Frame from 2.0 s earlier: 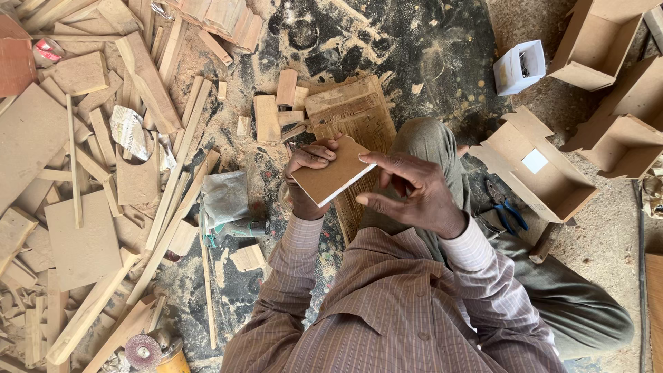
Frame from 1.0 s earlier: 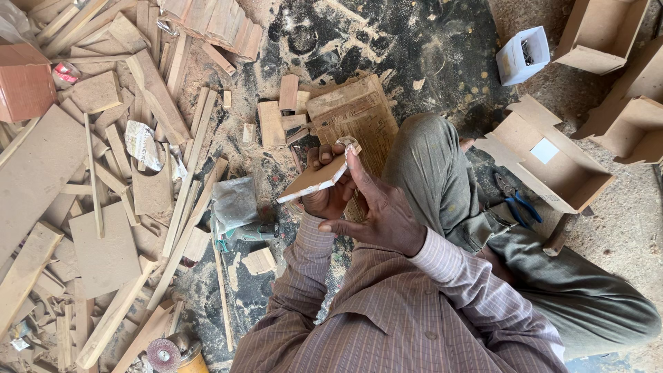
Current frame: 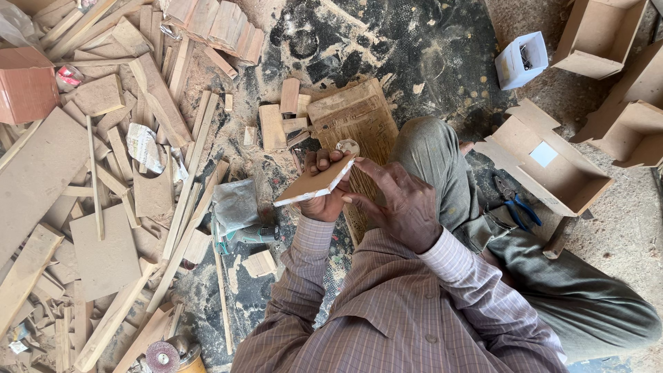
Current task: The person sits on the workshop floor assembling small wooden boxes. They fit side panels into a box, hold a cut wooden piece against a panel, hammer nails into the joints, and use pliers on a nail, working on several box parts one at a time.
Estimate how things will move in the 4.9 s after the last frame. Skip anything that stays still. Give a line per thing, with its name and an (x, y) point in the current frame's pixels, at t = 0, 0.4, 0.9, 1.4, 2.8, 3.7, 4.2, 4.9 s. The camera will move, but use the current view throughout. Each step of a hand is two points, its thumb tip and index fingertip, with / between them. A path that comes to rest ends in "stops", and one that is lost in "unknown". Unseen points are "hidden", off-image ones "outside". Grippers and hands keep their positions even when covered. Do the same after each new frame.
small rectangular wooden panel: (316, 181) (319, 180) (325, 178) (326, 179) (374, 162) (506, 154) (503, 126) (482, 120)
small white square card: (543, 154) (543, 154) (543, 154) (543, 154) (543, 154) (543, 154) (543, 154) (583, 193)
left hand: (311, 181)/(313, 172) (314, 171)/(317, 171) (315, 174)/(320, 170) (319, 176)/(322, 170) (360, 166)/(361, 155) (503, 150)/(506, 135) (500, 123)/(501, 108) (475, 118)/(478, 102)
right hand: (348, 203)/(364, 158) (340, 233)/(360, 161) (340, 254)/(355, 175) (345, 229)/(366, 169) (367, 232)/(396, 184) (520, 207)/(579, 215) (504, 162)/(560, 147) (520, 159)/(550, 127)

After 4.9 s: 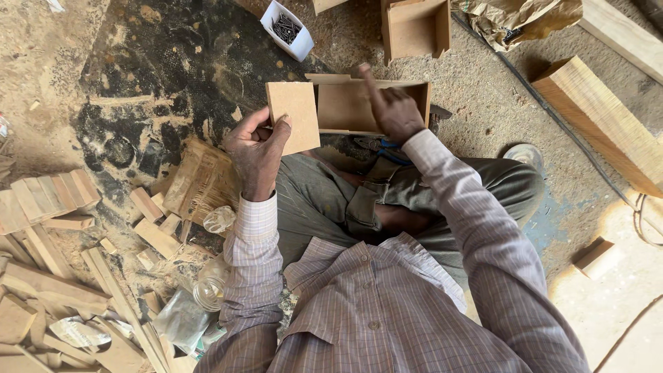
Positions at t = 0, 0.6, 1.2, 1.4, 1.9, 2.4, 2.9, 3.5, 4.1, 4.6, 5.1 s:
small rectangular wooden panel: (293, 116) (325, 106) (331, 97) stops
small white square card: (427, 101) (476, 103) stops
left hand: (286, 120)/(277, 104) (317, 104)/(312, 94) (331, 93)/(324, 87) (332, 92)/(325, 87) (333, 95)/(327, 91) (333, 97)/(327, 95) (333, 98)/(326, 95) (336, 96)/(329, 95) (341, 89)/(328, 89) stops
right hand: (371, 98)/(364, 61) (445, 107)/(488, 87) (338, 146)/(374, 97) (336, 141)/(373, 94) (335, 131)/(375, 88) (333, 129)/(373, 85) (336, 125)/(369, 85) (332, 127)/(364, 82) (328, 136)/(365, 85) (328, 135)/(364, 84) (328, 131)/(365, 83)

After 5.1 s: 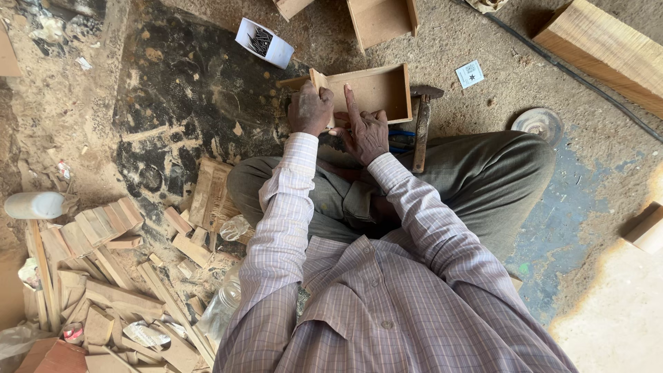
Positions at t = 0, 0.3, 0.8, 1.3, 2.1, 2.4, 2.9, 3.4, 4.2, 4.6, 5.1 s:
left hand: (328, 84)/(317, 89) (329, 85)/(316, 87) (329, 86)/(317, 90) (329, 88)/(319, 91) (333, 87)/(323, 91) (335, 86)/(324, 90) (330, 67)/(321, 81) (328, 66)/(318, 82) (337, 109)/(323, 117) (338, 106)/(322, 112) (341, 114)/(326, 112)
right hand: (321, 130)/(346, 77) (324, 128)/(345, 77) (324, 121)/(347, 74) (326, 123)/(348, 76) (325, 122)/(348, 75) (326, 121)/(347, 73) (326, 122)/(348, 74) (326, 127)/(345, 79) (325, 126)/(349, 76) (325, 125)/(348, 73) (337, 129)/(349, 74)

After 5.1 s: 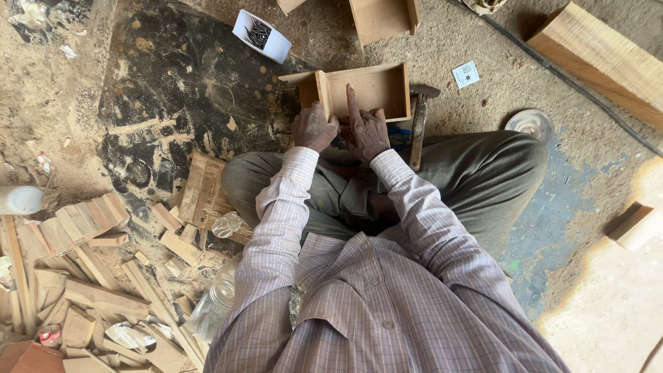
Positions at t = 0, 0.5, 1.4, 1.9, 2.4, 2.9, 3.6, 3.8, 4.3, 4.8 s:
open wooden box with notched side panels: (353, 95) (356, 97) (357, 98) (357, 99) (356, 99) (357, 99) (355, 100) (358, 100) (361, 102) (361, 109)
left hand: (337, 112)/(322, 109) (341, 112)/(328, 109) (342, 113)/(331, 113) (342, 114)/(330, 114) (341, 113)/(328, 113) (341, 113)/(328, 111) (340, 128)/(325, 122) (341, 129)/(330, 124) (342, 137)/(331, 135) (349, 149)/(328, 144)
right hand: (334, 126)/(347, 71) (333, 75)/(328, 18) (317, 74)/(322, 6) (326, 79)/(319, 10) (323, 80)/(320, 11) (327, 79)/(319, 11) (326, 89)/(319, 17) (327, 97)/(321, 21) (337, 122)/(327, 35) (346, 130)/(337, 56)

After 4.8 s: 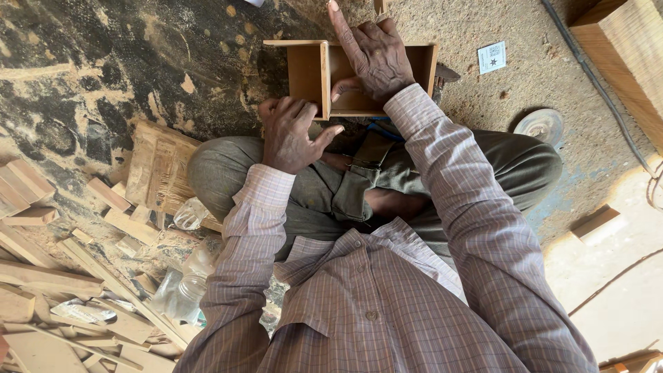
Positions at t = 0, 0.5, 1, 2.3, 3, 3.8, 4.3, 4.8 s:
small rectangular wooden panel: (325, 80) (326, 85) (326, 84) (321, 79) (321, 73) (314, 105) (319, 107) hidden
open wooden box with notched side panels: (358, 80) (358, 84) (357, 84) (355, 81) (356, 78) (335, 63) (339, 63) (343, 59)
left hand: (340, 129)/(315, 119) (332, 123)/(318, 124) (332, 122)/(321, 120) (325, 93)/(313, 94) (328, 86)/(315, 96) (275, 58)/(253, 42) (291, 78)/(269, 58) (296, 83)/(271, 59)
right hand: (335, 100)/(336, 3) (334, 110)/(333, 16) (337, 109)/(334, 16) (334, 103)/outside (330, 72)/outside (344, 46)/outside (339, 57)/outside (337, 111)/(366, 61)

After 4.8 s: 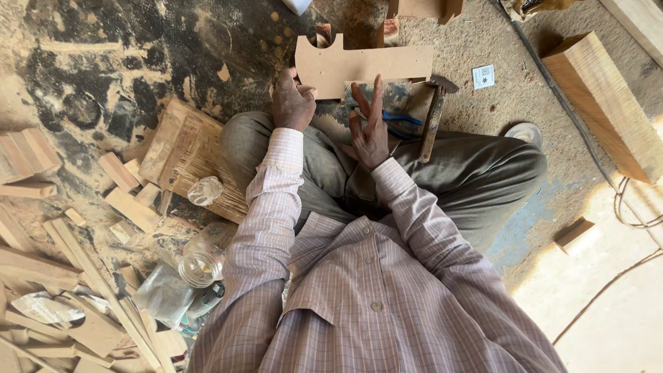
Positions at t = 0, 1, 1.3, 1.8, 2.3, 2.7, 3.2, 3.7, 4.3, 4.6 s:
wooden-handled hammer: (434, 110) (434, 110) (434, 110) (434, 110) (441, 98) (457, 92) (475, 56) (474, 73) (473, 91) (472, 89)
small clear plastic glue cup: (205, 191) (205, 191) (205, 191) (205, 191) (205, 191) (205, 191) (205, 191) (205, 191) (206, 159) (206, 140)
left hand: (315, 89)/(296, 67) (314, 86)/(296, 65) (317, 85)/(298, 65) (317, 84)/(298, 63) (308, 90)/(290, 69) (225, 162)/(210, 153) (289, 167)/(280, 157) (269, 168)/(261, 162) (209, 144)/(208, 137) (210, 129)/(216, 130)
right hand: (352, 111)/(382, 69) (347, 116)/(371, 79) (348, 118)/(346, 88) (379, 99)/(397, 64) (427, 107)/(482, 72) (448, 113)/(502, 79) (462, 88)/(512, 46) unknown

